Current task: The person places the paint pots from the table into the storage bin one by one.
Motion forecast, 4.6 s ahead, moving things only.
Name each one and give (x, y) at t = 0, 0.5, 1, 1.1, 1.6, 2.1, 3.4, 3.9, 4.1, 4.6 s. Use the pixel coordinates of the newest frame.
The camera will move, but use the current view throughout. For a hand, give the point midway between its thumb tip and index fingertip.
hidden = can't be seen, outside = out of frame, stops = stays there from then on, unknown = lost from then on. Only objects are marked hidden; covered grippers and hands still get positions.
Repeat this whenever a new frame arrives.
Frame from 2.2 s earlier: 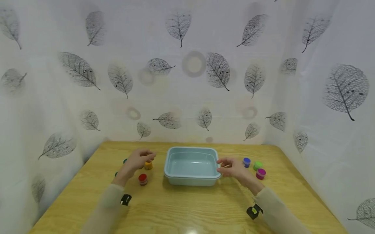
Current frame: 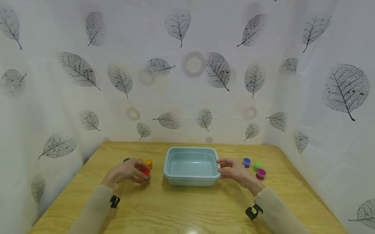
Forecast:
red paint pot: (146, 174) (155, 163) (163, 156) (166, 155) (176, 155) (183, 155) (201, 162) (203, 164) stops
left hand: (148, 174) (157, 163) (166, 156) (169, 155) (178, 154) (185, 155) (203, 164) stops

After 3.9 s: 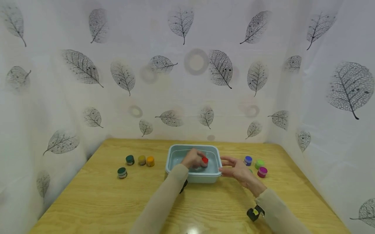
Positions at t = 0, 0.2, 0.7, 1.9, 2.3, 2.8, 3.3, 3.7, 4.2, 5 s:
left hand: (206, 163) (206, 163) (205, 163) (203, 152) (195, 150) (185, 150) (169, 152) (159, 156) (145, 160) (130, 161)

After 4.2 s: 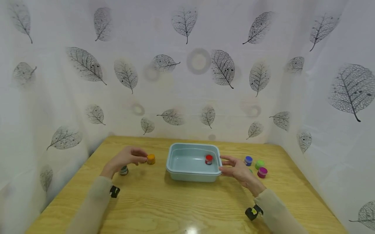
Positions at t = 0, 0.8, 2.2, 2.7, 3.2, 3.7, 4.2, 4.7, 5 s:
dark green paint pot: (124, 170) (124, 170) (124, 169) (126, 166) (134, 160) (146, 155) (156, 152) (162, 151) (166, 151)
left hand: (146, 158) (132, 158) (126, 170) (127, 167) (134, 160) (148, 156) (157, 152) (164, 150) (168, 150)

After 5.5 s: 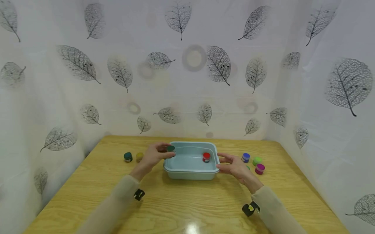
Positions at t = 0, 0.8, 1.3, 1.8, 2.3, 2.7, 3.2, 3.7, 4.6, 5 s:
dark green paint pot: (171, 150) (185, 152) (192, 157) (194, 161) (199, 162) (200, 161) (202, 163) (205, 163) stops
left hand: (172, 150) (187, 152) (193, 158) (196, 162) (200, 164) (201, 162) (202, 165) (203, 163) (201, 156) (197, 150)

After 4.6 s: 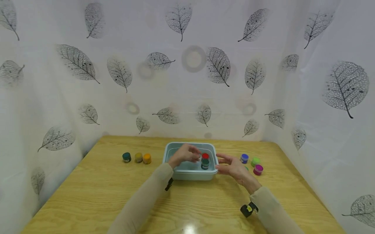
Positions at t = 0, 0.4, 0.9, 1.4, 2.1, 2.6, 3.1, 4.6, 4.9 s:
orange paint pot: (146, 159) (146, 159) (146, 159) (146, 159) (146, 159) (148, 158) (150, 162) (158, 154) (160, 150)
left hand: (200, 156) (196, 151) (183, 145) (168, 147) (152, 150) (149, 154) (151, 160) (161, 154) (162, 150)

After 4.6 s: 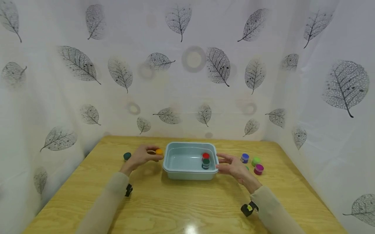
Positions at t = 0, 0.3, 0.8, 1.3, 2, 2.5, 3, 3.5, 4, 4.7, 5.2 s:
orange paint pot: (159, 153) (160, 149) (167, 147) (174, 148) (188, 152) (194, 155) (196, 158) (195, 159) (197, 159) stops
left hand: (161, 154) (163, 150) (169, 148) (177, 148) (190, 153) (196, 157) (197, 159) (196, 161) (197, 160) (196, 159) (195, 155)

